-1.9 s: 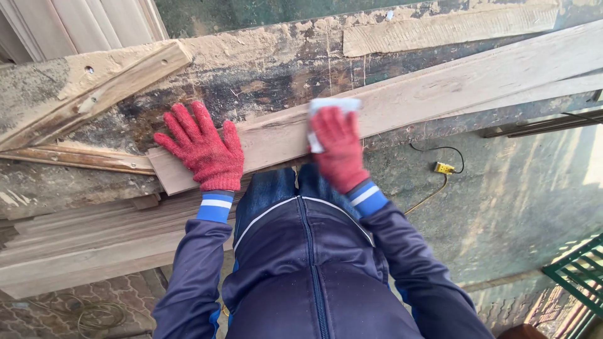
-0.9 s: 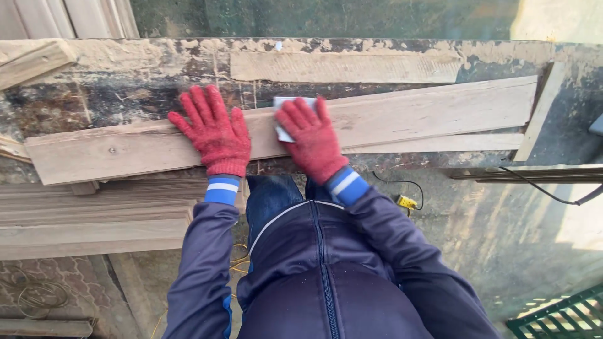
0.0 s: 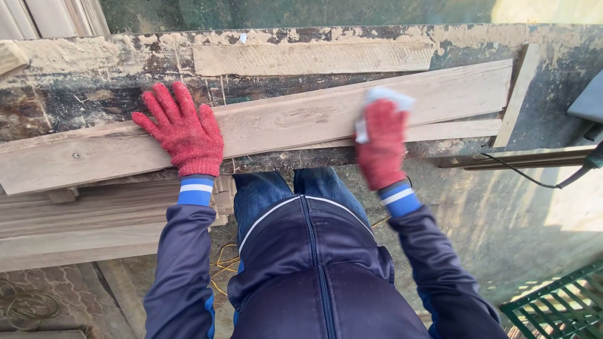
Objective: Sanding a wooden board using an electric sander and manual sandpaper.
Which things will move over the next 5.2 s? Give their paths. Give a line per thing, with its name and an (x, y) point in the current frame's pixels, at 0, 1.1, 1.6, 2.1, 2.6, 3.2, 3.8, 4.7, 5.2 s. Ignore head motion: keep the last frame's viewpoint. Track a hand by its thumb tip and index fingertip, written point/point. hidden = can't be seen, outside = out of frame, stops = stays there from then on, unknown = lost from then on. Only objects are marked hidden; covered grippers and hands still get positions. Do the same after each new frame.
long pale wooden board: (267, 123) (264, 124) (258, 125) (258, 127) (258, 125) (252, 126) (264, 123) (295, 116) (297, 116)
folded white sandpaper: (383, 106) (316, 127) (297, 131) (294, 133) (321, 127) (277, 136) (273, 136) (296, 133) (346, 124)
left hand: (208, 104)/(178, 82) (209, 106)/(178, 83) (209, 106)/(178, 84) (209, 107)/(177, 85) (160, 112)/(119, 88) (158, 116)/(119, 90) (140, 118)/(117, 93) (268, 100)/(238, 70) (269, 97)/(238, 67)
right hand: (358, 133)/(366, 106) (319, 155)/(303, 132) (307, 161)/(282, 139) (301, 163)/(278, 141) (315, 159)/(299, 134) (272, 168)/(252, 142) (266, 164)/(251, 141) (304, 162)/(289, 135) (344, 147)/(342, 122)

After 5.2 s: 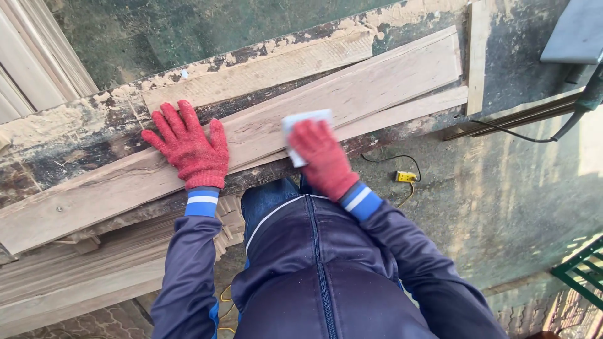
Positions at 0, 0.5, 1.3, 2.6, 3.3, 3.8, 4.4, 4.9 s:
long pale wooden board: (253, 134) (253, 133) (253, 141) (311, 126) (304, 123) (308, 124) (314, 122) (316, 120)
folded white sandpaper: (305, 129) (350, 93) (361, 92) (492, 73) (480, 32) (468, 33) (484, 57) (477, 71)
left hand: (220, 123)/(183, 102) (217, 122)/(181, 103) (220, 133)/(197, 113) (276, 125)/(249, 117) (284, 123)/(259, 94) stops
right hand: (311, 151)/(300, 129) (335, 116)/(331, 101) (358, 120)/(346, 102) (471, 86)/(488, 67) (439, 49)/(458, 29) (428, 50)/(448, 28) (446, 67)/(473, 54) (444, 75)/(471, 63)

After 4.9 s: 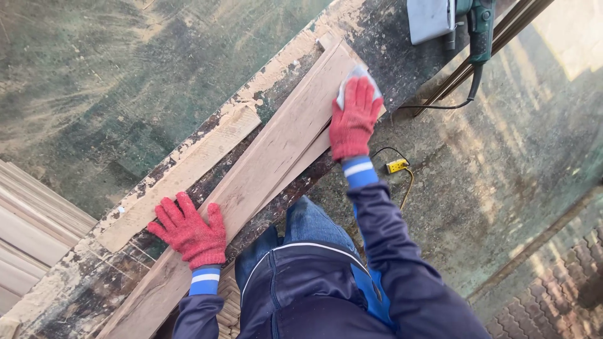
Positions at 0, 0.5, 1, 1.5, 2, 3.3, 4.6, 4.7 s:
long pale wooden board: (242, 188) (243, 191) (238, 198) (242, 191) (232, 202) (222, 209) (208, 232) (204, 236)
folded white sandpaper: (357, 85) (344, 113) (334, 115) (326, 93) (331, 58) (324, 76) (247, 193) (269, 167)
left hand: (215, 204)/(180, 192) (214, 206)/(180, 191) (215, 206)/(180, 193) (215, 206)/(180, 194) (218, 206)/(181, 192) (210, 207)/(174, 197) (160, 269)/(123, 262) (160, 269)/(124, 263)
right hand: (331, 101)/(349, 80) (321, 131)/(333, 110) (314, 133)/(322, 114) (302, 119)/(309, 93) (300, 85)/(311, 56) (301, 104)/(319, 72) (243, 215)/(231, 199) (255, 193)/(254, 169)

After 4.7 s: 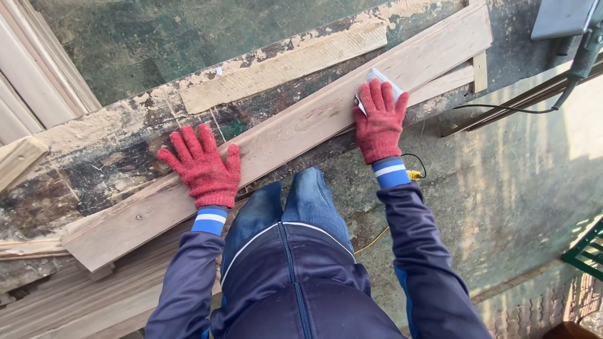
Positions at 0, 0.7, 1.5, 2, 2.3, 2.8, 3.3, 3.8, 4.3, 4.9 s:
long pale wooden board: (290, 132) (286, 135) (300, 127) (294, 130) (293, 128) (298, 127) (312, 121) (312, 122) (302, 128) (299, 130)
folded white sandpaper: (378, 89) (331, 126) (346, 108) (345, 103) (362, 100) (309, 130) (412, 68) (362, 95) (358, 86) (309, 131)
right hand: (350, 111)/(358, 87) (319, 141)/(315, 123) (327, 120)/(334, 106) (324, 116)/(331, 100) (345, 113)/(347, 97) (304, 152)/(292, 131) (381, 81)/(389, 78) (352, 123)/(350, 105) (335, 115)/(341, 96) (314, 133)/(326, 122)

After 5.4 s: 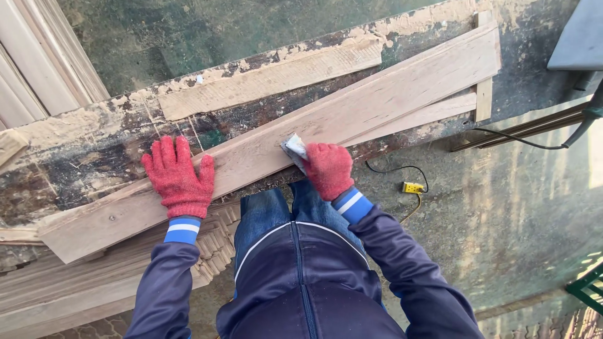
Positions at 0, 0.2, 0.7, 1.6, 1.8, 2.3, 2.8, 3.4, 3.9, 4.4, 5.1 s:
long pale wooden board: (281, 143) (280, 143) (280, 143) (275, 147) (271, 148) (276, 145) (274, 146) (274, 146) (273, 146) (269, 148) (264, 152)
folded white sandpaper: (296, 151) (338, 119) (324, 130) (344, 106) (342, 108) (344, 117) (371, 106) (310, 141) (334, 132) (373, 115) (309, 120)
right hand: (297, 148)/(318, 157) (336, 118)/(351, 129) (328, 126)/(341, 139) (332, 122)/(356, 91) (324, 140)/(342, 103) (337, 141)/(334, 120) (350, 130)/(355, 113) (311, 157)/(306, 136) (336, 149)/(332, 132) (355, 137)/(360, 121) (301, 138)/(293, 123)

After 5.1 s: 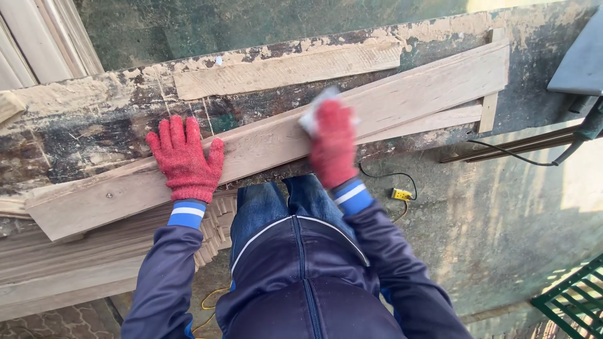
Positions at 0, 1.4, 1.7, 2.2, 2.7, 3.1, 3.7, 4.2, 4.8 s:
long pale wooden board: (277, 138) (277, 137) (281, 136) (281, 137) (279, 138) (280, 137) (275, 139) (252, 150) (264, 146)
folded white sandpaper: (325, 110) (285, 137) (364, 111) (379, 108) (345, 119) (385, 100) (189, 179) (167, 186) (174, 185)
left hand: (220, 140)/(192, 118) (216, 140)/(190, 119) (216, 140)/(191, 119) (216, 140)/(191, 119) (215, 141)/(189, 119) (217, 139)/(180, 117) (117, 167)/(76, 150) (110, 167)/(74, 150) (112, 169)/(80, 152)
right hand: (315, 127)/(310, 112) (295, 153)/(293, 128) (350, 134)/(351, 112) (359, 129)/(365, 110) (331, 139)/(337, 120) (369, 121)/(371, 107) (200, 197)/(177, 174) (171, 208)/(156, 181) (171, 210)/(164, 179)

